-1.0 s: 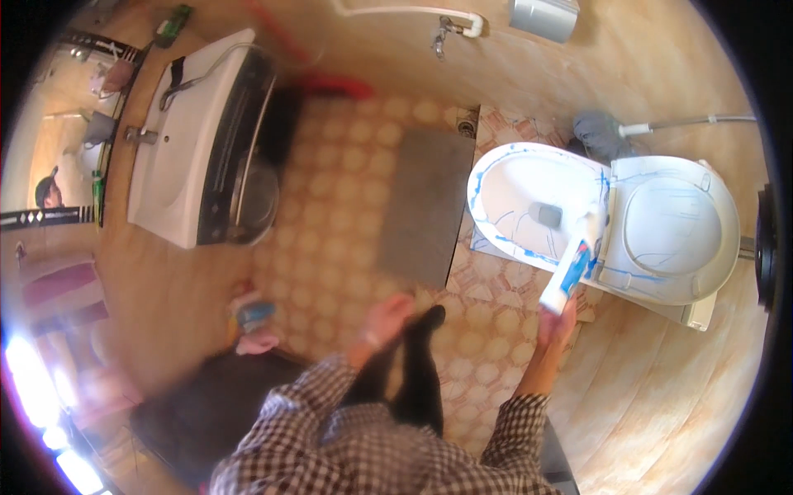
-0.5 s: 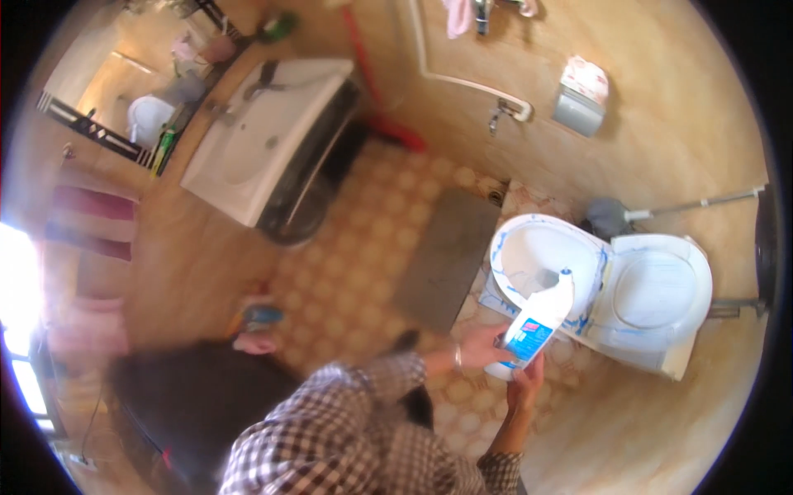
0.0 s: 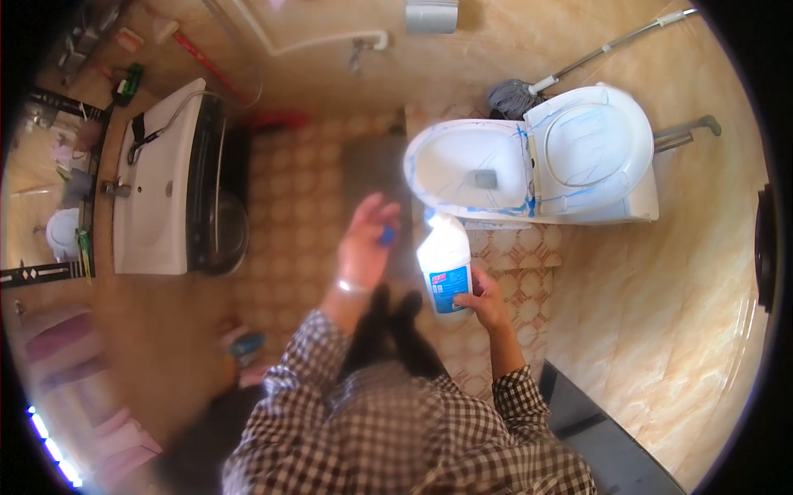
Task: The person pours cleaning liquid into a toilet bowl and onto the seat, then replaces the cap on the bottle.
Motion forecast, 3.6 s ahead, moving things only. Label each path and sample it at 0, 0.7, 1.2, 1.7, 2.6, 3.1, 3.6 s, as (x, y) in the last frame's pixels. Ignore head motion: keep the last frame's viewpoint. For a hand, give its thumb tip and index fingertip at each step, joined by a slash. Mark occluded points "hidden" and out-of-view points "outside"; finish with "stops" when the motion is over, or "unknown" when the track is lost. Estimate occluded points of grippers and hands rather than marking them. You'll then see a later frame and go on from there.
white cleaner bottle with blue label: (446, 265) (431, 291) (422, 299) (399, 310) (388, 345) (389, 343) (382, 311)
small blue bottle cap: (387, 235) (411, 248) (391, 253) (336, 291) (318, 389) (338, 409) (332, 365)
left hand: (377, 224)/(380, 200) (407, 245)/(407, 218) (392, 261)/(390, 242) (343, 292)/(330, 275) (320, 389)/(309, 381) (327, 411)/(319, 404) (327, 367)/(319, 366)
right hand: (457, 299)/(454, 266) (442, 322)/(446, 289) (436, 329)/(436, 295) (422, 333)/(409, 309) (420, 339)/(387, 330) (417, 332)/(382, 328) (411, 304)/(376, 297)

